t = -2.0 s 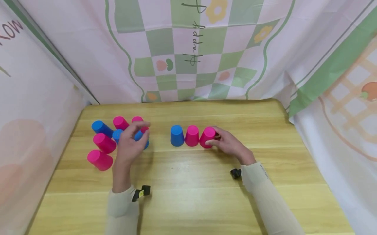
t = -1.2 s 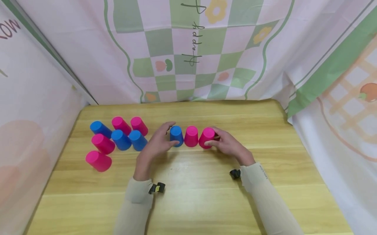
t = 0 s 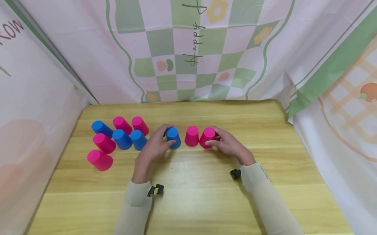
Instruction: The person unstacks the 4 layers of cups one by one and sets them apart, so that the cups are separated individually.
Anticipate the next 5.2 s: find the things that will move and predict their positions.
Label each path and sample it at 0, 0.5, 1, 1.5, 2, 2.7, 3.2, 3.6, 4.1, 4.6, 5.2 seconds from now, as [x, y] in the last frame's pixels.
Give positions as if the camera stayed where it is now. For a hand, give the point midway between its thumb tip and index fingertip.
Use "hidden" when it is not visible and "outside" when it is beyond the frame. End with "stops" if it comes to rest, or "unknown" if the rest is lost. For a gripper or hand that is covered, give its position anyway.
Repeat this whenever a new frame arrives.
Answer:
blue plastic cup: [174, 138] [172, 139] [171, 141] [169, 142] [161, 147] [153, 150] [140, 154] [128, 157] [120, 158] stops
left hand: [182, 133] [181, 135] [181, 136] [179, 138] [171, 141] [162, 145] [150, 149] [137, 152] [125, 155] stops

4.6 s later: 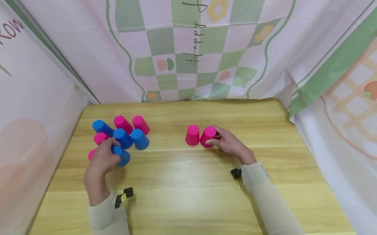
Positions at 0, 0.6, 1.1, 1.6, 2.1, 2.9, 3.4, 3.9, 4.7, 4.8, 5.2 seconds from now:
left hand: [126, 154] [126, 152] [127, 151] [126, 141] [143, 127] [177, 128] [187, 131] [197, 130] [203, 131] stops

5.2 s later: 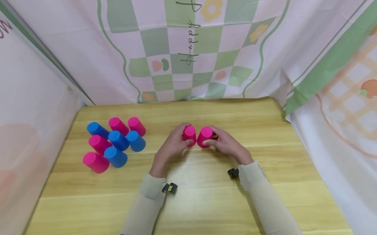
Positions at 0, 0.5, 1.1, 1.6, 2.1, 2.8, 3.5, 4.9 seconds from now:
pink plastic cup: [190, 135] [180, 136] [171, 140] [164, 144] [157, 151] [138, 157] [134, 156] [133, 157]
left hand: [199, 133] [190, 134] [181, 138] [173, 142] [165, 150] [146, 154] [140, 152] [139, 149]

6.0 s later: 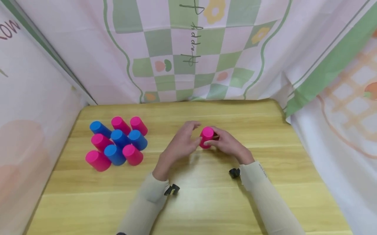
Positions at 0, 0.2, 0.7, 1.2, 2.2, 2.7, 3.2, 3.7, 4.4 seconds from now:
pink plastic cup: [206, 138] [206, 138] [209, 137] [207, 138] [179, 153] [157, 164] [126, 175] [122, 172] [123, 173]
left hand: [209, 131] [216, 131] [222, 133] [218, 134] [190, 151] [168, 162] [137, 173] [129, 172] [132, 170]
right hand: [211, 138] [211, 138] [227, 133] [227, 134] [223, 133] [222, 133] [221, 138] [221, 145] [221, 145]

